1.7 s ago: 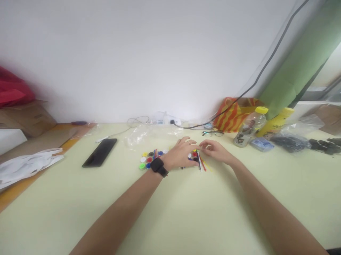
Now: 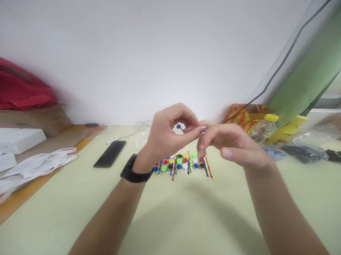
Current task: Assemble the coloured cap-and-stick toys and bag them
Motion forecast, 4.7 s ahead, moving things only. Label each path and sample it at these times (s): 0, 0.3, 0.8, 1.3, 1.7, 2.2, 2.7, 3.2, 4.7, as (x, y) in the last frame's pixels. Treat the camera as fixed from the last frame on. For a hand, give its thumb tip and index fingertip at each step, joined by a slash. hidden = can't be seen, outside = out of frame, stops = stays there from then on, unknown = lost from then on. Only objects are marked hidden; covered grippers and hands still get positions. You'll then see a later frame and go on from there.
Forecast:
left hand: (208, 129)/(199, 128) (202, 130)/(196, 129) (199, 131)/(196, 129) (199, 130)/(191, 129) (198, 130)/(192, 129) (197, 131)/(193, 131) (198, 130)/(192, 129) (200, 133)/(198, 128) (199, 130)/(196, 124)
right hand: (221, 153)/(207, 152) (213, 130)/(206, 140) (207, 119)/(203, 132) (199, 122)/(195, 131) (199, 122)/(194, 131) (200, 123)/(196, 133) (200, 123)/(198, 133) (198, 123)/(204, 135) (196, 124)/(205, 135)

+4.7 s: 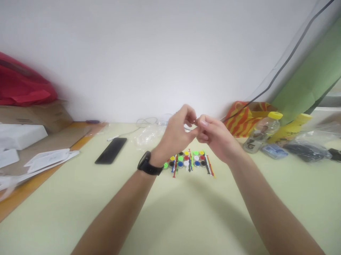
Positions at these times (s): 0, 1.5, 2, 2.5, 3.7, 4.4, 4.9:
left hand: (201, 127)/(199, 121) (206, 134)/(207, 122) (207, 138)/(209, 134) (208, 138)/(207, 135) (203, 139)/(200, 137) (150, 153)/(154, 150) (156, 171)/(157, 166)
right hand: (199, 120)/(208, 132) (211, 111)/(220, 130) (219, 105)/(224, 132) (218, 105)/(223, 133) (216, 105)/(219, 136) (181, 139)/(183, 136) (166, 164)/(165, 165)

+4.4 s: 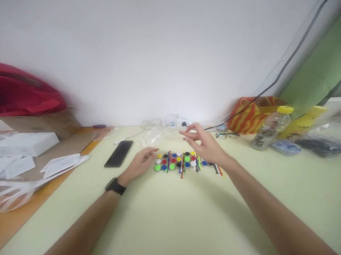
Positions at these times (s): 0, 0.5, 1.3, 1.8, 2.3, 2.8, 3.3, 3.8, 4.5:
blue plastic cap: (164, 167) (164, 167) (164, 167) (164, 167) (164, 167) (164, 167) (162, 166) (164, 160) (177, 189)
blue plastic stick: (168, 163) (168, 163) (168, 163) (168, 163) (168, 163) (170, 160) (171, 155) (202, 183) (189, 180)
left hand: (157, 154)/(160, 151) (163, 172)/(163, 167) (164, 171)/(165, 168) (164, 172)/(165, 170) (166, 172)/(165, 169) (166, 171)/(165, 168) (164, 169)/(165, 166) (169, 165)/(170, 160) (187, 184)/(180, 195)
right hand: (187, 140)/(189, 136) (172, 165)/(172, 166) (170, 170)/(170, 172) (170, 158)/(169, 158) (168, 152)/(168, 155) (170, 150)/(169, 152) (172, 141)/(175, 143) (195, 162)/(193, 164) (199, 174)/(201, 167)

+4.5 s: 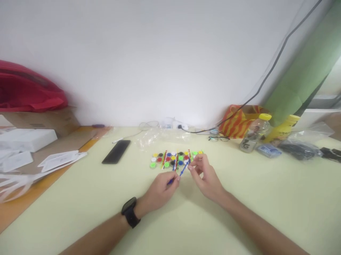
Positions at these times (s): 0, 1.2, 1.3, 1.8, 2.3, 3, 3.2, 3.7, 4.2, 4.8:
blue plastic cap: (170, 182) hidden hidden hidden hidden (180, 180) (180, 180) (179, 177) stops
blue plastic stick: (181, 174) (182, 173) (179, 175) (178, 181) (181, 180) (184, 176) (179, 182) (177, 180) stops
left hand: (179, 178)/(173, 188) (178, 179)/(173, 189) (178, 179)/(172, 190) (179, 181)/(172, 191) (180, 182)/(176, 190) (186, 190)/(183, 179) (186, 186)/(185, 179) (183, 182)/(185, 176) (178, 178)/(181, 172) (180, 178)/(181, 173)
right hand: (189, 168)/(192, 163) (176, 200)/(178, 183) (178, 194)/(180, 178) (178, 193)/(181, 177) (188, 173)/(188, 178) (188, 168)/(185, 172) (185, 175)/(181, 177) (184, 179)/(179, 178) (189, 176)/(182, 175) (187, 174)/(183, 176)

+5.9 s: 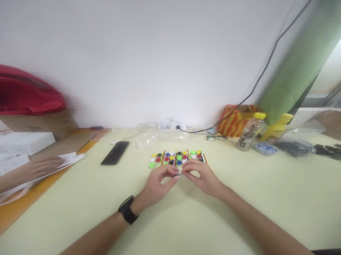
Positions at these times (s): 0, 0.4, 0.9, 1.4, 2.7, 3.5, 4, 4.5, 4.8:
blue plastic cap: (177, 174) (177, 171) (177, 170) (178, 171) (178, 171) (183, 173) (202, 167) (221, 161) (221, 161)
blue plastic stick: (179, 174) (178, 175) (178, 175) (179, 174) (179, 174) (184, 175) (223, 160) stops
left hand: (178, 177)/(176, 178) (178, 174)/(176, 170) (177, 173)/(175, 169) (177, 174)/(176, 170) (178, 174)/(176, 170) (180, 180)/(179, 170) (178, 176)/(177, 176) (174, 175)/(175, 172) (175, 175)/(176, 170)
right hand: (185, 174)/(182, 176) (189, 167)/(185, 155) (188, 170)/(183, 164) (184, 172)/(190, 174) (182, 175)/(190, 180) (183, 171)/(189, 178) (222, 159)/(225, 162) (189, 176)/(190, 178) (183, 191)/(185, 191)

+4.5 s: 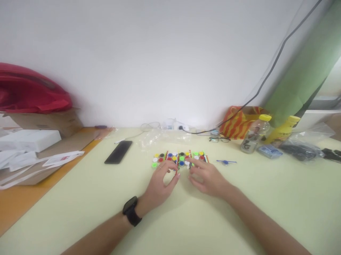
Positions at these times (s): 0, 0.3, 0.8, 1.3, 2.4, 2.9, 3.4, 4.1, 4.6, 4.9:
left hand: (177, 175)/(178, 172) (178, 176)/(179, 170) (177, 177)/(175, 178) (177, 180)/(173, 183) (180, 180)/(177, 185) (179, 181)/(178, 185) (180, 182)/(178, 186) (179, 182)/(177, 186) (179, 183)/(176, 189) (178, 184)/(175, 189)
right hand: (192, 177)/(193, 179) (185, 192)/(188, 192) (184, 203)/(186, 205) (189, 193)/(187, 201) (191, 180)/(188, 195) (192, 178)/(187, 195) (191, 179)/(186, 195) (191, 180)/(186, 195) stops

